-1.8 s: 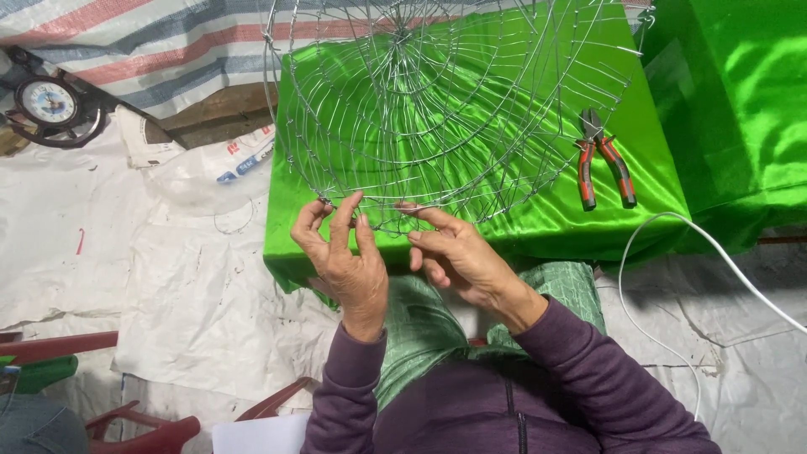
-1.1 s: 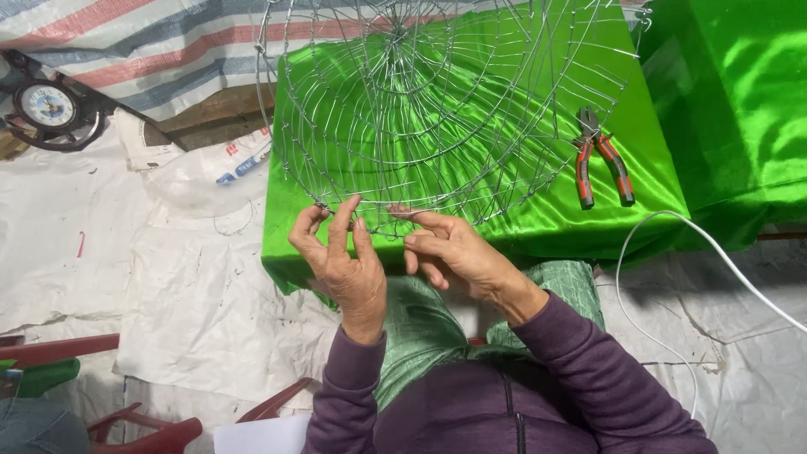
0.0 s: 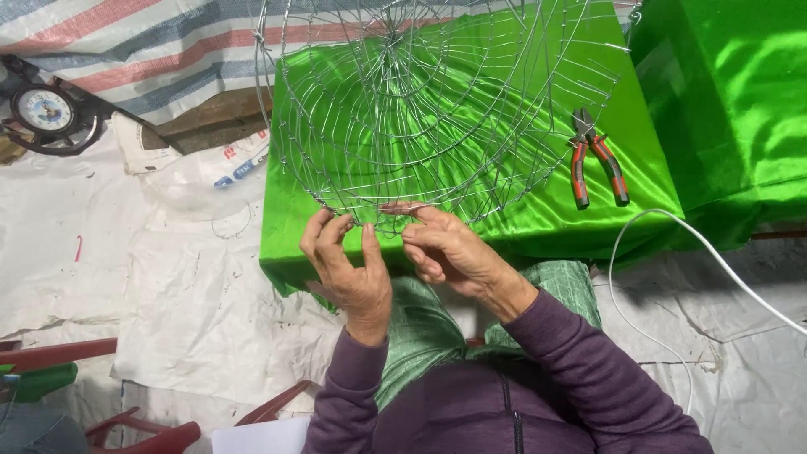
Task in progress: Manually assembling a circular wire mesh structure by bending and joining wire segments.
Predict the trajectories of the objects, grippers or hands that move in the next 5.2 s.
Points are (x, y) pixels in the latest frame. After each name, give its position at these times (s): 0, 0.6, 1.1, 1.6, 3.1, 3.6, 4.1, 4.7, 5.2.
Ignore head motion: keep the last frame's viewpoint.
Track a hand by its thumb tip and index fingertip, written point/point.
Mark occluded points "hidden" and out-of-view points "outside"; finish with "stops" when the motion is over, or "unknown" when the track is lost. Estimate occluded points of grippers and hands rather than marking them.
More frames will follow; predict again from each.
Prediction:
left hand: (364, 224)/(349, 212) (377, 225)/(374, 224) (371, 228)/(370, 226) (373, 229)/(370, 229) (390, 225)/(390, 218) (401, 223)/(391, 214) (407, 222)/(397, 214) (400, 220)/(400, 217) (407, 227)/(404, 217)
right hand: (406, 232)/(394, 214) (397, 220)/(394, 214) (392, 209)/(405, 221) (387, 221)/(387, 218) (403, 160)/(403, 169) (403, 166)/(412, 189) (425, 214)/(424, 225) (420, 184)/(415, 188) (399, 185)/(396, 178)

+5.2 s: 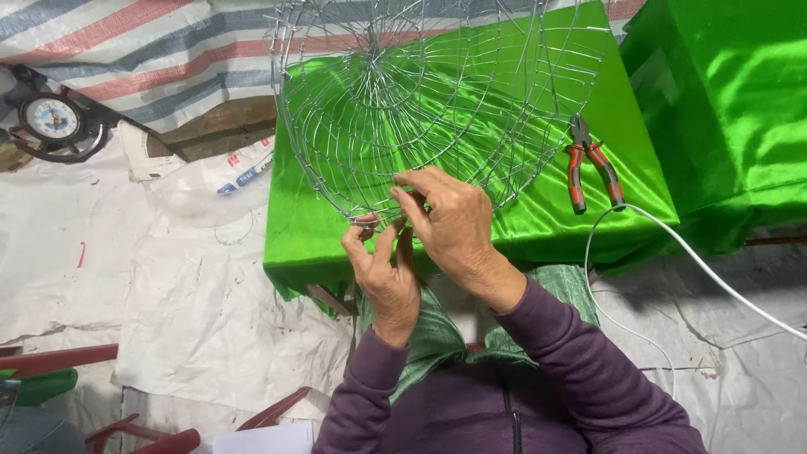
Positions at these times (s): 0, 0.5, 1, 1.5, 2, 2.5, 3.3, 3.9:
round wire mesh basket: (416, 98) (418, 96) (413, 92) (407, 87) (403, 86) (402, 87) (395, 90) (402, 82)
left hand: (407, 229)/(404, 220) (399, 222)/(399, 214) (362, 213)/(359, 205) (418, 217)/(435, 195) (397, 216)/(412, 198) (391, 211)/(401, 196) (389, 213)/(395, 200) (397, 207)/(403, 191)
right hand: (399, 188)/(396, 182) (419, 159)/(420, 126) (591, 94)/(605, 68) (553, 119)/(596, 91) (502, 204)/(543, 117) (520, 187)/(522, 157) (506, 186)/(506, 178) (510, 179)/(511, 169)

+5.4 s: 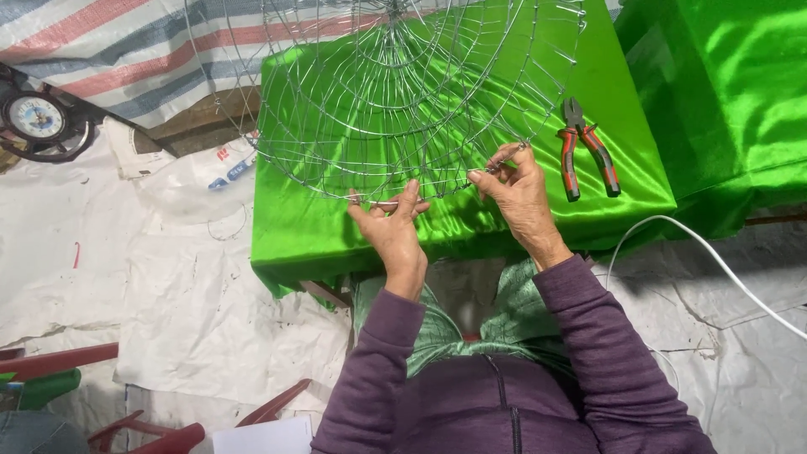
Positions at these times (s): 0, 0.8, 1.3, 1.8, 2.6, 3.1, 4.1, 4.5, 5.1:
round wire mesh basket: (391, 68) (445, 54) (445, 60) (439, 63) (436, 62) (445, 58) stops
left hand: (411, 181)/(350, 192) (402, 164)/(348, 150) (358, 171)/(343, 170) (360, 173)/(361, 170) (354, 174)/(328, 152) (359, 170)/(337, 144) (364, 169)/(354, 151) (389, 164)/(369, 154) (390, 159)/(380, 152)
right hand: (473, 172)/(495, 167) (502, 163)/(509, 143) (475, 173)/(477, 202) (491, 82)/(485, 78) (487, 40)/(481, 70) (368, 134)/(384, 130) (415, 65)/(417, 79) (379, 101)/(394, 114) (384, 118)/(398, 129)

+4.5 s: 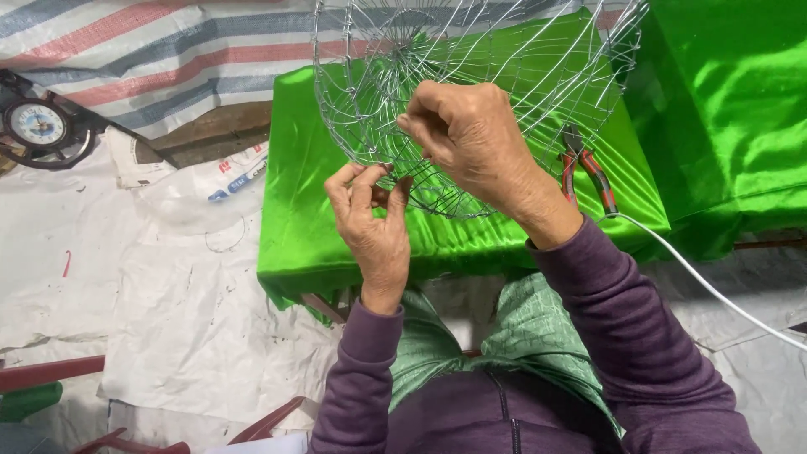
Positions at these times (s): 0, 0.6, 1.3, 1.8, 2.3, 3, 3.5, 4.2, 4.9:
left hand: (407, 178)/(389, 167) (408, 173)/(399, 166) (416, 173)/(388, 171) (417, 175)/(378, 160) (413, 170)/(379, 145) (399, 174)/(382, 155) (399, 176)/(385, 159) (411, 176)/(396, 162) (413, 177)/(397, 163)
right hand: (403, 119)/(418, 130) (409, 134)/(419, 145) (419, 139)/(431, 152) (423, 156)/(441, 167) (431, 132)/(437, 150) (424, 153)/(416, 146) (420, 134)/(430, 148) (433, 142)/(440, 150) (432, 169)/(435, 186)

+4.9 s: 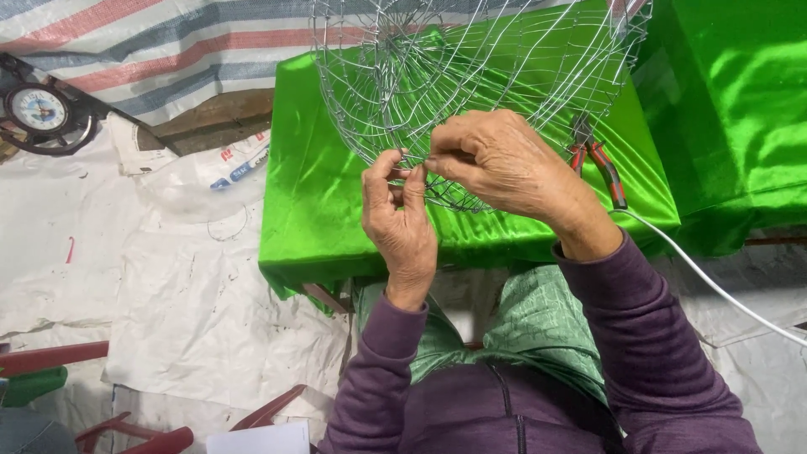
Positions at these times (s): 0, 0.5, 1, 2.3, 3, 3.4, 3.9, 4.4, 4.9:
round wire mesh basket: (464, 78) (463, 78) (457, 78) (465, 75) (418, 75) (404, 76) (387, 74) stops
left hand: (417, 167)/(400, 153) (408, 161)/(391, 149) (404, 158)/(386, 145) (409, 155)/(403, 140) (377, 152)/(373, 140) (387, 152)/(385, 141) (392, 149)/(387, 137) (379, 147)/(373, 136) (382, 150)/(371, 134)
right hand: (436, 159)/(439, 177) (439, 142)/(449, 160) (423, 143)/(429, 151) (416, 156)/(434, 160) (397, 136)/(388, 139) (407, 137)/(399, 136) (409, 129)/(401, 123) (390, 129)/(395, 130) (394, 129)/(397, 128)

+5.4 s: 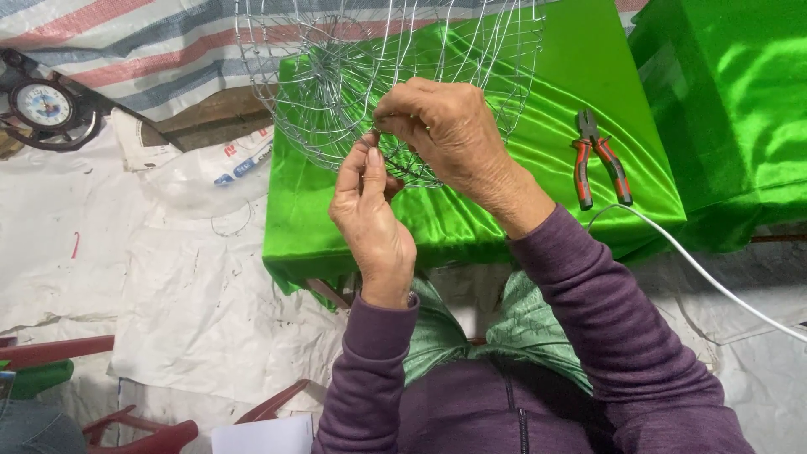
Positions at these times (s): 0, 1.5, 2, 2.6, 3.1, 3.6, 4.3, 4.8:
left hand: (373, 154)/(369, 137) (369, 151)/(354, 128) (369, 150)/(354, 127) (371, 147)/(356, 120) (365, 152)/(355, 125) (362, 148)/(357, 128) (353, 155)/(350, 138) (372, 158)/(370, 141)
right hand: (378, 118)/(381, 118) (383, 130)/(372, 112) (385, 136)/(375, 119) (388, 125)/(380, 110) (431, 95)/(431, 94) (384, 126)/(397, 128) (429, 174)/(442, 137) (440, 171)/(441, 150)

